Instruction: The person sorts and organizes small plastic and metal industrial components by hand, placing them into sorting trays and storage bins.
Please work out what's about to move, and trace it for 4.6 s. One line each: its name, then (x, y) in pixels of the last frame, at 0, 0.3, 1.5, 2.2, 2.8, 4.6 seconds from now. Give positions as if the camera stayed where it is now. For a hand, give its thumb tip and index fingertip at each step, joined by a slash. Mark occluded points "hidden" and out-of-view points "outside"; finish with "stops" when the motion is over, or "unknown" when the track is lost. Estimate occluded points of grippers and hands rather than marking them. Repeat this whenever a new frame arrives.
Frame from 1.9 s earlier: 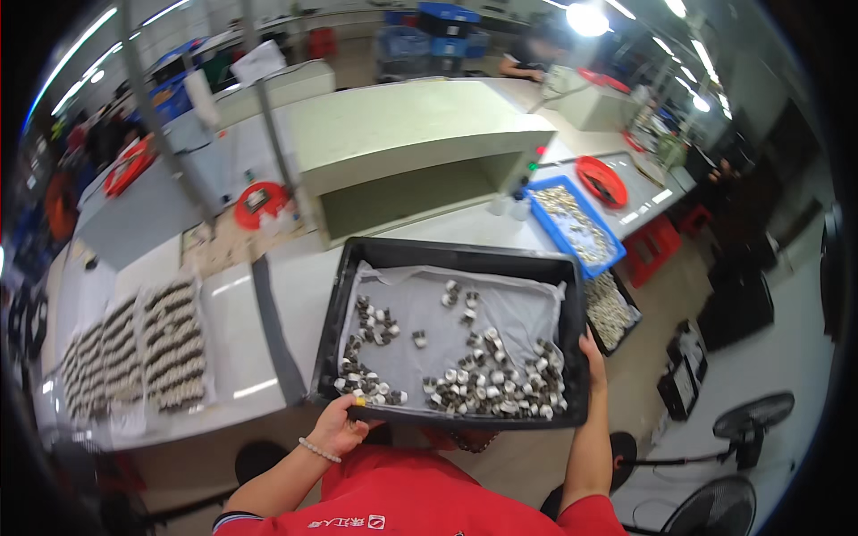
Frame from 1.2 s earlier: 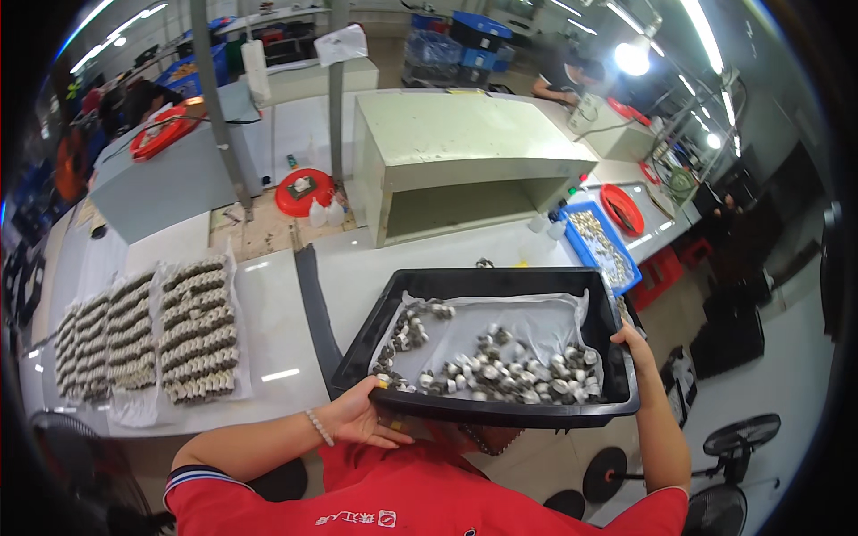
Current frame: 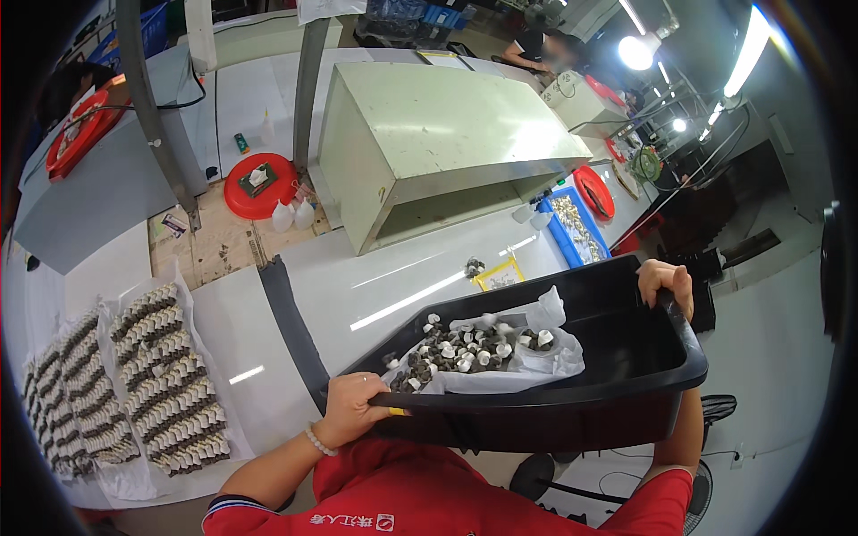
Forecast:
black plastic tray: (523, 364) (521, 337) (515, 292) (514, 299) (511, 307) (428, 464)
white liner sheet: (489, 351) (481, 321) (420, 269) (436, 276) (446, 215) outside
pile of small white and dark components: (456, 352) (444, 340) (397, 289) stops
left hand: (408, 411)/(386, 400) (400, 394)/(375, 384) (383, 344)/(378, 325) (437, 322)/(439, 317) (471, 225)/(473, 223) outside
right hand: (690, 270)/(653, 303) (672, 202)/(648, 256) (622, 135)/(627, 199) (616, 223)/(623, 261) (615, 189)/(633, 224) outside/(536, 501)

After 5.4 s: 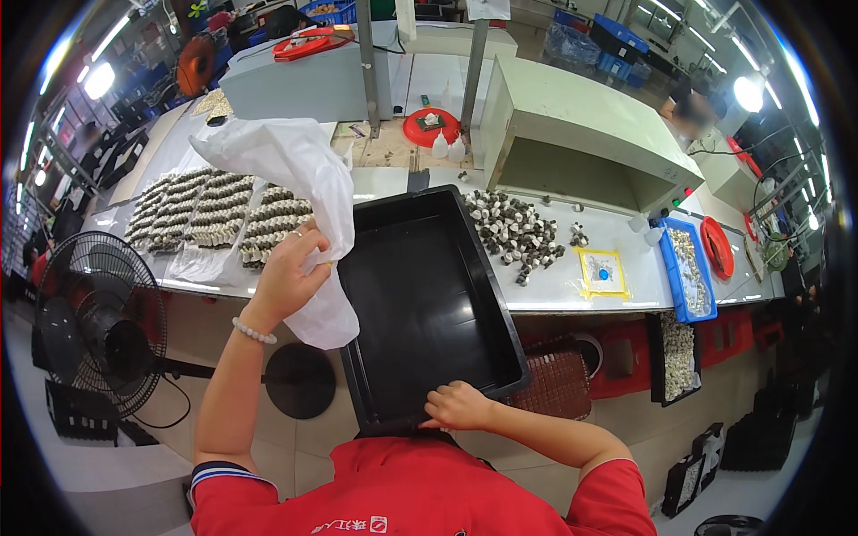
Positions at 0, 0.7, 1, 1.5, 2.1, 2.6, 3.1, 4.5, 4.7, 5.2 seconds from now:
black plastic tray: (422, 308) (404, 274) stops
white liner sheet: (308, 208) (417, 289) (417, 297) (415, 301) (412, 273) (410, 274) (414, 282) (403, 285) (400, 300) (403, 287)
left hand: (323, 267)/(318, 251) (434, 345)/(435, 334) (426, 351)/(427, 328) (382, 260)/(379, 252) (404, 201)/(406, 193) (403, 271)/(392, 237) (378, 225)/(376, 211) (394, 233)/(365, 207) (391, 247)/(362, 222) (367, 319)/(385, 261)
right hand: (427, 427)/(442, 410) (490, 297)/(518, 250) (469, 322)/(491, 288) (450, 317)/(455, 281) (411, 363)/(403, 355) (397, 329)/(402, 313) (405, 339)/(410, 303) (415, 222)/(429, 202) (421, 243)/(430, 222) (443, 352)/(446, 346)

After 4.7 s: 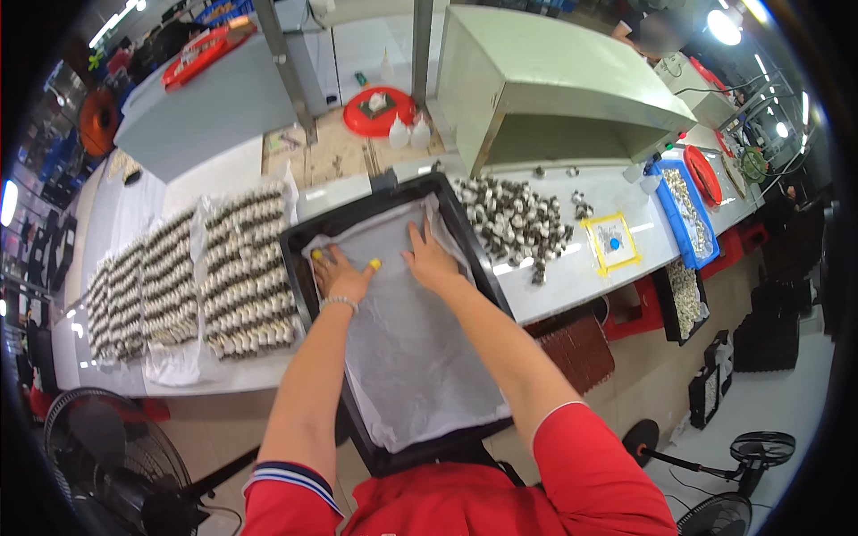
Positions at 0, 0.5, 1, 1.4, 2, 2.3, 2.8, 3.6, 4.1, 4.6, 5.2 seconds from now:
black plastic tray: (399, 322) (399, 322) (399, 322) (399, 322) (414, 315) (344, 319) (309, 286) (372, 267) (371, 265) (362, 258) (383, 238)
white liner sheet: (405, 328) (405, 312) (409, 303) (400, 302) (396, 310) (333, 314) (306, 294) (368, 273) (369, 266) (362, 258) (385, 232)
pile of small white and dark components: (513, 220) (513, 220) (513, 220) (513, 220) (513, 220) (513, 220) (513, 220) (535, 203) (532, 210) (520, 220) (508, 228)
left hand: (373, 267)/(328, 245) (377, 365)/(374, 291) (401, 422)/(394, 408) (396, 416)/(388, 395) (342, 406)/(332, 386) (294, 448)/(279, 423) (260, 408)/(240, 385) (311, 359)/(301, 334) (313, 348)/(305, 325) (299, 339)/(285, 322) (488, 182)/(486, 163)
right hand: (408, 254)/(412, 225) (472, 376)/(473, 366) (444, 409)/(443, 404) (429, 291)/(433, 260) (515, 336)/(511, 323) (484, 263)/(481, 245) (407, 175)/(416, 152) (469, 195)/(463, 185) (465, 225)/(463, 210) (558, 158)/(565, 150) (502, 174)/(506, 165)

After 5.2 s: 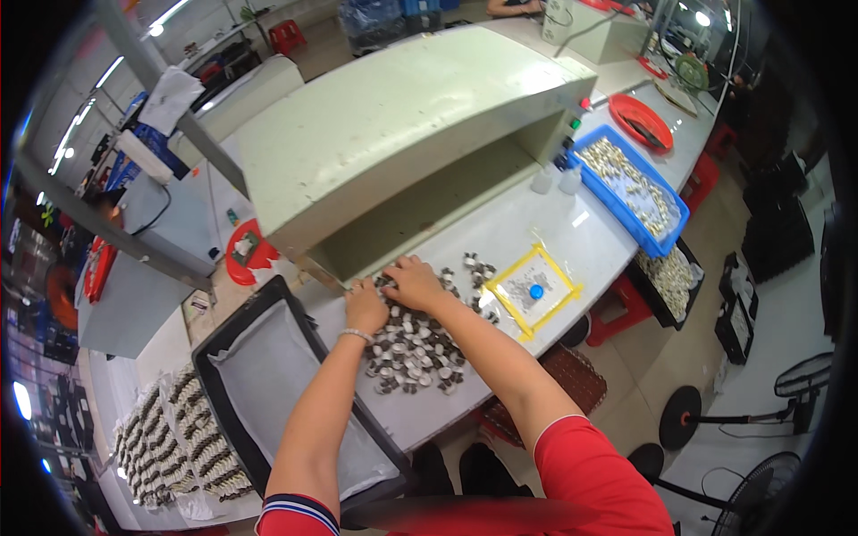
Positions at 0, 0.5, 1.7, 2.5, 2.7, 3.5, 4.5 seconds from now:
pile of small white and dark components: (416, 342) (432, 335) (431, 240) stops
left hand: (378, 303)/(370, 280) (385, 334)/(383, 306) outside outside outside (488, 534)/(488, 531) (481, 528)/(483, 523)
right hand: (388, 288)/(391, 273) (457, 262)/(458, 250) outside outside outside outside outside

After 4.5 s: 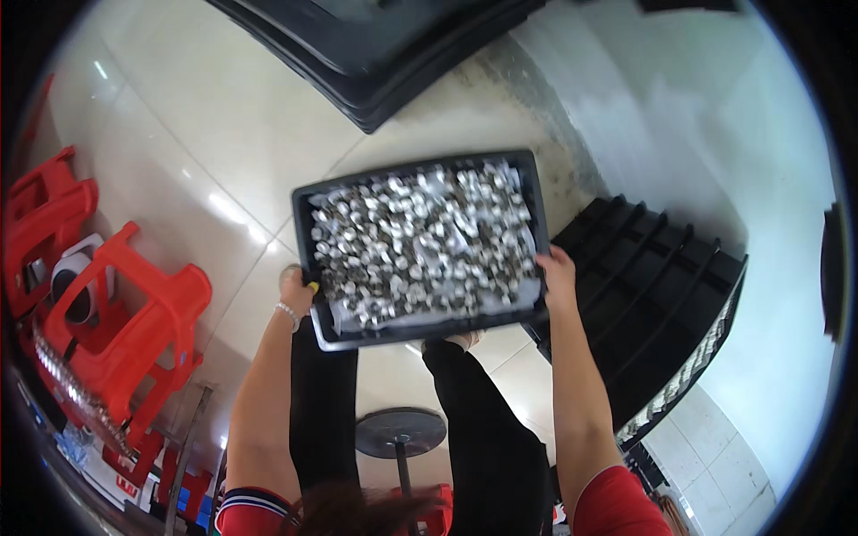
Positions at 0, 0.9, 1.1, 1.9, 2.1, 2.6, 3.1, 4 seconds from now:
black tray full of components: (422, 248) (162, 164) hidden hidden hidden hidden hidden hidden
left hand: (317, 289)/(310, 279) (99, 266)/(112, 266) unknown
right hand: (540, 262)/(541, 251) (402, 14)/(377, 14) unknown

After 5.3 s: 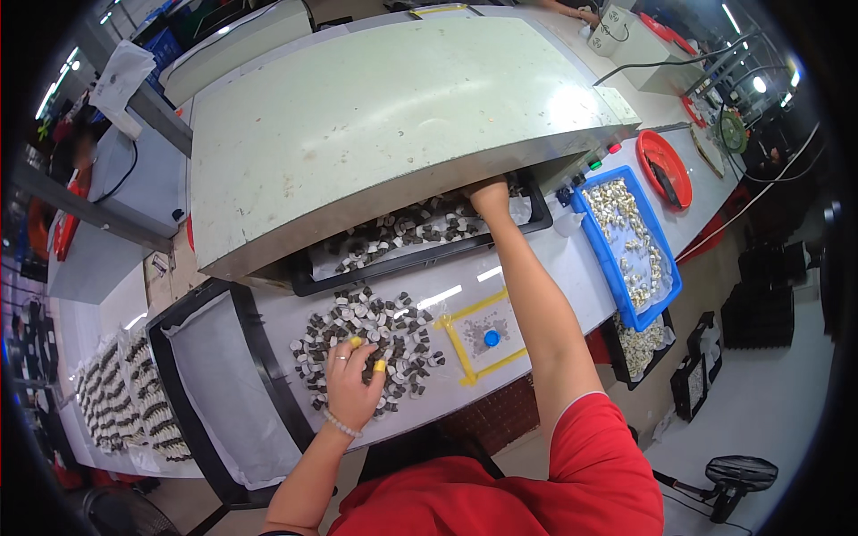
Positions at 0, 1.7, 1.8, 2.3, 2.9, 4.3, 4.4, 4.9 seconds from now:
white paper slip: hidden (146, 284) (144, 277) (148, 134) (148, 72) (152, 67) (150, 69) (139, 77)
left hand: (380, 367)/(372, 349) (137, 295)/(138, 278) (136, 286)/(136, 269) (136, 142)/(138, 132) (141, 88)/(142, 79) stops
right hand: (460, 174)/(465, 162) (125, 151)/(141, 145) (124, 131)/(141, 124) (129, 72)/(151, 64) (151, 29)/(154, 40) (159, 25)/(168, 16) (155, 37)/(167, 25) (149, 50)/(159, 36)

